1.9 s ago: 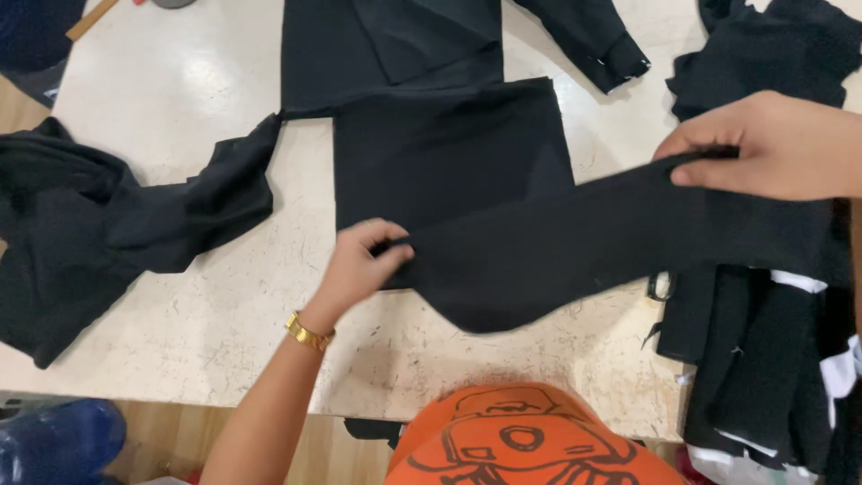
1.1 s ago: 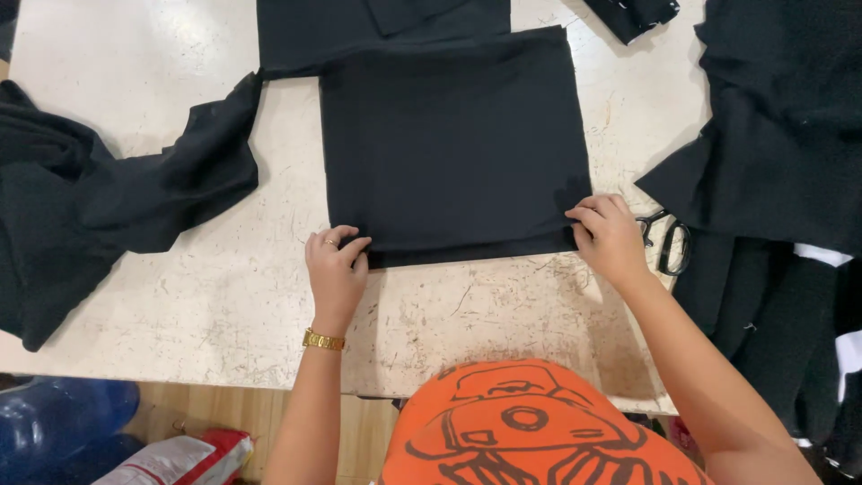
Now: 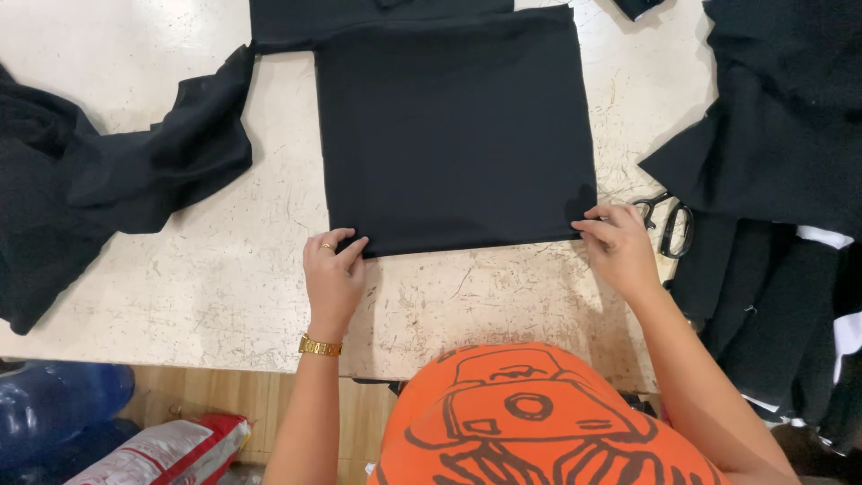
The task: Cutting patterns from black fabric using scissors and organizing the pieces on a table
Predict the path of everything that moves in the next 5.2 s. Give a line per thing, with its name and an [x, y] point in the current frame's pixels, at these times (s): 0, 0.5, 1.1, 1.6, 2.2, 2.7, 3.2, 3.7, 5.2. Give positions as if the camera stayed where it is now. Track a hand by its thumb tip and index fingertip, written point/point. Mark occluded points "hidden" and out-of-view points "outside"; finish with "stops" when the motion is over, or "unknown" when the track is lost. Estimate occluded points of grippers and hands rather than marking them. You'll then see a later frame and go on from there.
curved black fabric pattern piece: [451, 202] [451, 203] [452, 203] [456, 199] [412, 199] [407, 205] stops
black fabric panel: [454, 128] [454, 128] [454, 128] [462, 130] [434, 137] [436, 148] stops
black-handled tailor scissors: [667, 216] [667, 216] [667, 216] [677, 213] [682, 225] [628, 339] [590, 299] [593, 291] [537, 244]
left hand: [356, 254]/[366, 243] [353, 257]/[365, 244] [295, 248]/[300, 236] [474, 191]/[424, 149] [437, 203]/[402, 150] [466, 212]/[412, 152] [475, 230]/[420, 163] stops
right hand: [585, 231]/[575, 225] [591, 241]/[576, 234] [660, 235]/[660, 225] [656, 238]/[676, 227] [646, 231]/[669, 251] [624, 356]/[613, 366] [589, 319]/[593, 329] [589, 313]/[596, 323] [534, 270]/[558, 279]

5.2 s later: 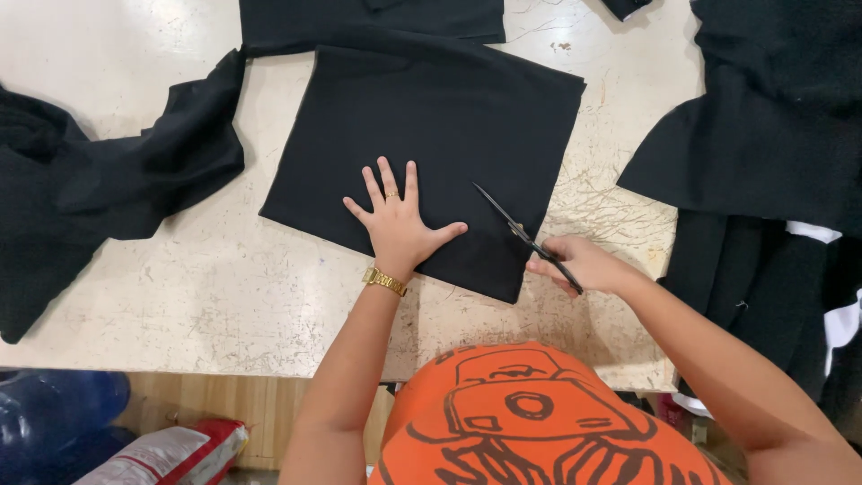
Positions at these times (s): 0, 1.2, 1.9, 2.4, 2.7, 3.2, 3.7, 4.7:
curved black fabric pattern piece: [397, 209] [397, 209] [395, 215] [375, 227] [374, 226] [369, 236] [369, 237] [369, 229]
black fabric panel: [426, 151] [426, 151] [423, 154] [427, 160] [424, 158] [418, 166] [421, 164] [414, 152]
black-handled tailor scissors: [525, 237] [484, 191] [469, 172] [492, 254] [466, 224] [441, 199] [447, 197] [440, 171]
left hand: [465, 229]/[411, 163] [462, 232]/[409, 164] [463, 232]/[408, 164] [420, 276]/[401, 198] [424, 225]/[372, 167] [426, 218]/[358, 176] [426, 219]/[358, 176] [428, 225]/[365, 175]
right hand: [527, 266]/[552, 275] [482, 216]/[510, 224] [467, 197]/[493, 204] [494, 271]/[510, 289] [462, 239]/[482, 257] [443, 213]/[462, 236] [445, 220]/[473, 229] [448, 196]/[479, 197]

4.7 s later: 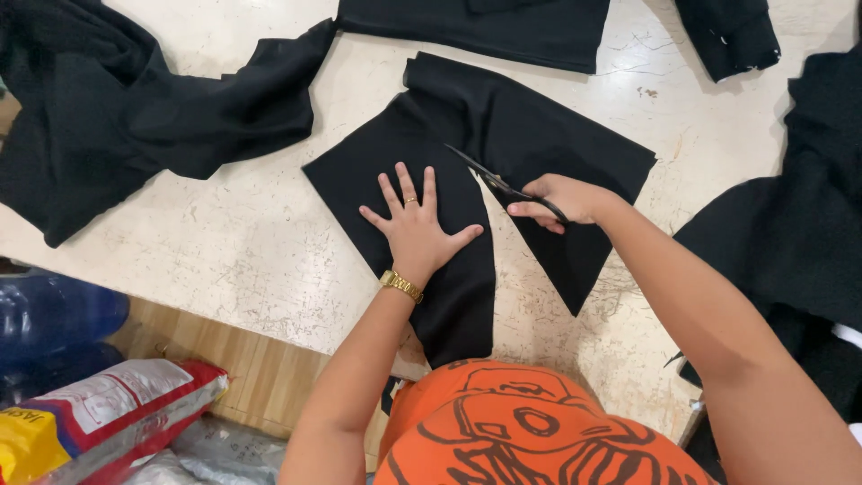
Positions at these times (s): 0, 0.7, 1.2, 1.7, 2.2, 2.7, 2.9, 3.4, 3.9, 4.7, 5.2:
curved black fabric pattern piece: [415, 222] [416, 247] [417, 252] [414, 250] [415, 253] [429, 243] [428, 253] [420, 259] stops
black fabric panel: [478, 159] [495, 190] [495, 185] [491, 183] [488, 173] [498, 158] [499, 179] [488, 188] [484, 187] [478, 186] [472, 181]
black-handled tailor scissors: [505, 186] [518, 232] [522, 224] [503, 206] [607, 193] [622, 200] [625, 212] [536, 251] [524, 240] [505, 210] [486, 191]
left hand: [477, 235]/[429, 171] [473, 293]/[453, 212] [472, 296]/[453, 214] [466, 304]/[456, 220] [467, 301]/[457, 220] [470, 289]/[474, 205] [463, 307]/[476, 224] [459, 316]/[468, 232] unknown
right hand: [508, 212]/[536, 220] [522, 257]/[544, 272] [521, 245]/[550, 255] [512, 233]/[542, 238] [606, 230]/[627, 231] [598, 237]/[638, 238] [601, 257]/[633, 254] [540, 273]/[560, 288] [522, 263]/[542, 275] [509, 240]/[537, 246] [495, 219]/[530, 219]

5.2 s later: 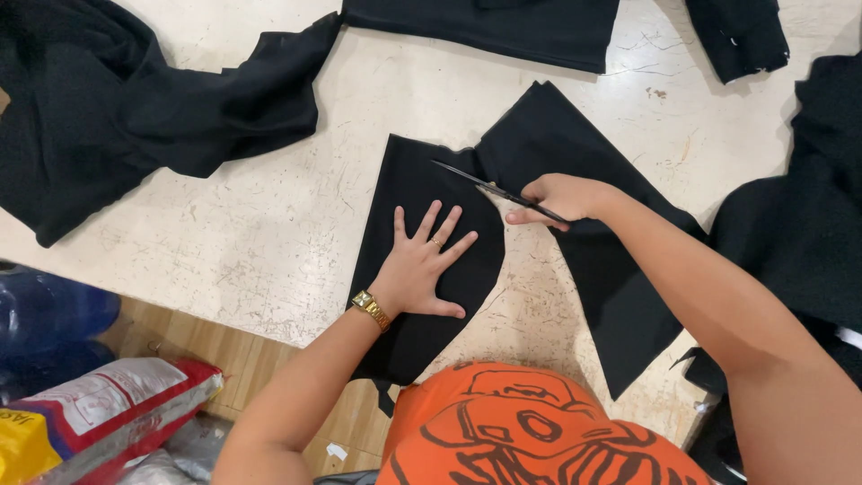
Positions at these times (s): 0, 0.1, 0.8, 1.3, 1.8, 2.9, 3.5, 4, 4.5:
curved black fabric pattern piece: [428, 263] [428, 263] [427, 256] [423, 249] [424, 245] [443, 263] [493, 262] [513, 227] [516, 191]
black fabric panel: [485, 182] [484, 182] [478, 169] [466, 161] [466, 159] [436, 148] hidden hidden hidden
black-handled tailor scissors: [498, 191] [499, 191] [482, 179] [460, 167] [460, 162] [550, 187] outside outside outside
black fabric offcut: hidden hidden hidden hidden hidden [623, 232] [727, 352] outside hidden
left hand: [468, 318]/[477, 233] [468, 318]/[477, 233] [468, 316]/[477, 232] [467, 315]/[476, 232] [467, 313]/[476, 231] [470, 316]/[482, 232] [505, 255]/[486, 179] [523, 224]/[486, 152] [529, 196]/[481, 132]
right hand: [507, 221]/[542, 220] [509, 221]/[541, 220] [487, 207]/[523, 205] [464, 195]/[500, 192] [467, 187]/[500, 182] [557, 221]/[584, 200] [770, 365]/[804, 372] outside outside

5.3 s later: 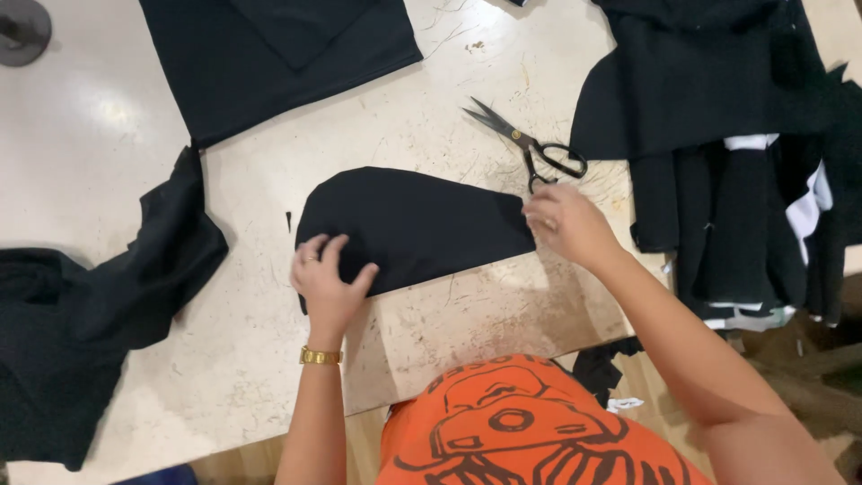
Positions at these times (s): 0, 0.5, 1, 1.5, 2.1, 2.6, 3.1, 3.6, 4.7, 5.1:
curved black fabric pattern piece: [397, 229] [396, 233] [393, 239] [177, 251] [311, 235] [396, 228] stops
black fabric panel: hidden hidden [505, 243] [395, 238] [556, 267] [603, 315] [662, 278] [650, 181] [670, 91] [670, 91]
black-handled tailor scissors: [528, 143] [528, 143] [528, 143] [528, 143] [528, 143] [528, 143] [528, 143] [528, 143] [550, 137] [533, 151]
left hand: [373, 270]/[346, 239] [378, 298]/[373, 282] [486, 232]/[480, 222] [65, 265]/[67, 281] [361, 168]/[355, 167] [548, 256]/[561, 256] [580, 293]/[584, 302] [545, 201]/[545, 184] [574, 143]/[558, 114] [409, 286]/[373, 264]
right hand: [528, 224]/[524, 210] [533, 251]/[530, 245] [505, 215]/[504, 207] [503, 233]/[517, 235] [642, 277]/[634, 275] [745, 340]/[715, 324] outside/[842, 262] outside outside [582, 215]/[587, 175]

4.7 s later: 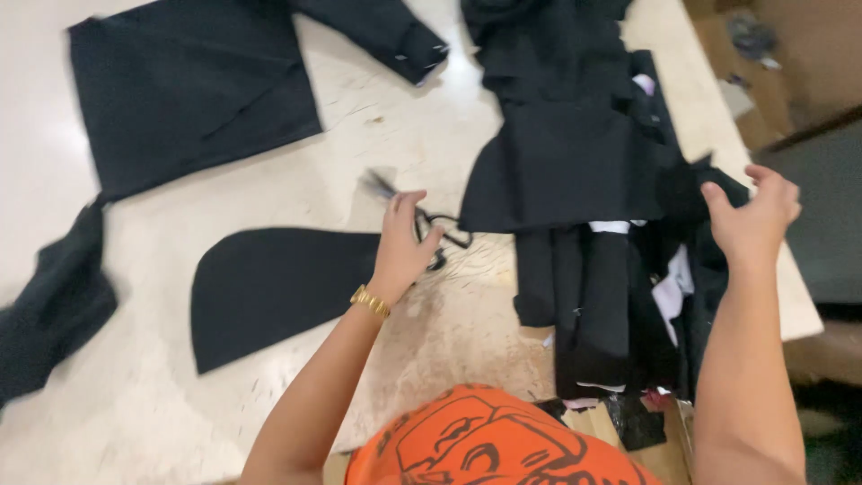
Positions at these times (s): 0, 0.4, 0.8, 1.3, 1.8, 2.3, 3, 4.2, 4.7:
curved black fabric pattern piece: [283, 283] [284, 289] [282, 287] [293, 289] [301, 288] [449, 185] [437, 185] stops
black-handled tailor scissors: [420, 216] [395, 231] stops
black fabric panel: [215, 74] [215, 74] [215, 74] [215, 74] [203, 61] [199, 47] [182, 185] [252, 292] [265, 281]
left hand: [438, 224]/[426, 195] [286, 352]/[248, 330] [268, 367]/[237, 340] [220, 297]/[197, 266] [206, 146]/[204, 119] [182, 109]/[194, 111] [215, 265]/[208, 241] [173, 332]/[150, 313] [201, 254]/[159, 233]
right hand: [712, 187]/[749, 174] [448, 292]/[446, 257] [365, 312]/[368, 267] [377, 245]/[406, 212] [377, 260]/[382, 262] [481, 155]/[508, 133] [283, 234]/[286, 229] [361, 320]/[364, 284] [366, 318]/[378, 273]

